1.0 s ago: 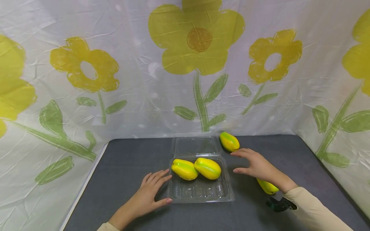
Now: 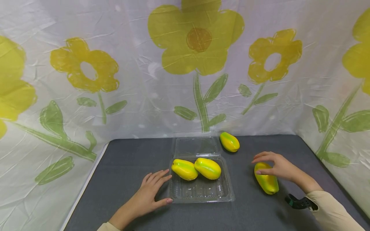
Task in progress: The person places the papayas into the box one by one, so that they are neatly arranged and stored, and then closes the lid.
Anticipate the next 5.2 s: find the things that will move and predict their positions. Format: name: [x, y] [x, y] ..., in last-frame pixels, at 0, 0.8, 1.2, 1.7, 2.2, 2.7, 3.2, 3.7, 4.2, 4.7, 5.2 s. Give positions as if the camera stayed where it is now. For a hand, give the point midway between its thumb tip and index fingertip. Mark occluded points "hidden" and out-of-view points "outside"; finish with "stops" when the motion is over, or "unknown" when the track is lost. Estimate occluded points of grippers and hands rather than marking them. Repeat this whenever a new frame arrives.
yellow-green papaya: [267, 178] [267, 179] [266, 179] [266, 177] [264, 175] [259, 172] stops
right hand: [249, 168] [255, 168] [257, 168] [260, 167] [264, 169] [264, 170] [262, 170] [260, 169] [257, 168] stops

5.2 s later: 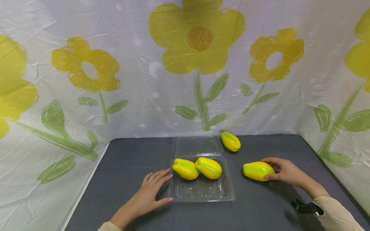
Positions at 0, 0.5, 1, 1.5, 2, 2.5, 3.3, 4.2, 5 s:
yellow-green papaya: [258, 171] [257, 169] [254, 168] [250, 166] [243, 165] [236, 165] [227, 169] [218, 173] [210, 176]
right hand: [257, 169] [257, 167] [254, 166] [250, 165] [245, 164] [238, 165] [229, 170] [219, 173] [212, 176]

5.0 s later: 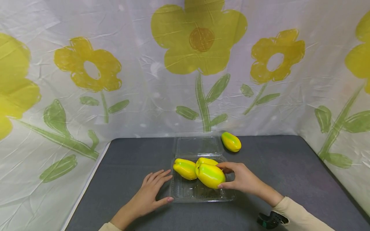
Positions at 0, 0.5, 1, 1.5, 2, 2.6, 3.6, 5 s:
yellow-green papaya: [211, 176] [205, 178] [199, 180] [195, 183] [190, 184] [187, 185] [185, 186] [184, 187]
right hand: [212, 176] [207, 178] [201, 180] [197, 183] [193, 184] [190, 185] stops

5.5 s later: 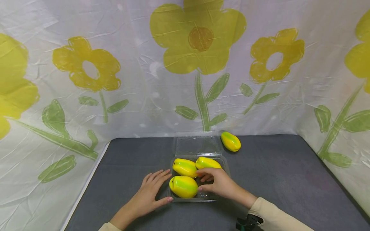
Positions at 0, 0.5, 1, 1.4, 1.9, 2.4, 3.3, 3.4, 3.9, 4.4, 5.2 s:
yellow-green papaya: [231, 141] [231, 141] [231, 141] [231, 141] [231, 141] [231, 141] [230, 141] [230, 141] [231, 141] [234, 143] [236, 147]
right hand: [193, 181] [205, 168] [219, 157] [226, 153] [231, 148] [233, 140] [228, 139] [228, 139] [229, 140] [233, 141] [236, 147]

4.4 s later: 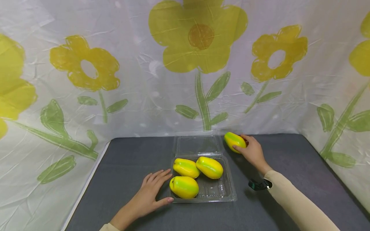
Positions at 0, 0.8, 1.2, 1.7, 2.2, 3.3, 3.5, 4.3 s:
yellow-green papaya: [235, 142] [238, 148] [239, 151] [238, 157] [235, 164] [220, 174] [219, 174] [213, 181]
right hand: [234, 141] [237, 147] [238, 150] [238, 156] [234, 163] [220, 173] [218, 173] [213, 180]

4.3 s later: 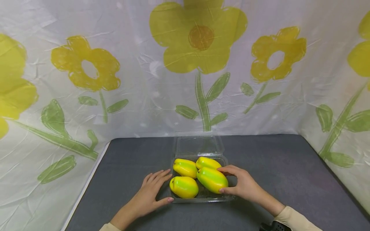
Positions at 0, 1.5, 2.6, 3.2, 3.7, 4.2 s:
right hand: [213, 180] [211, 183] [213, 184] [221, 165] [225, 152] [223, 146]

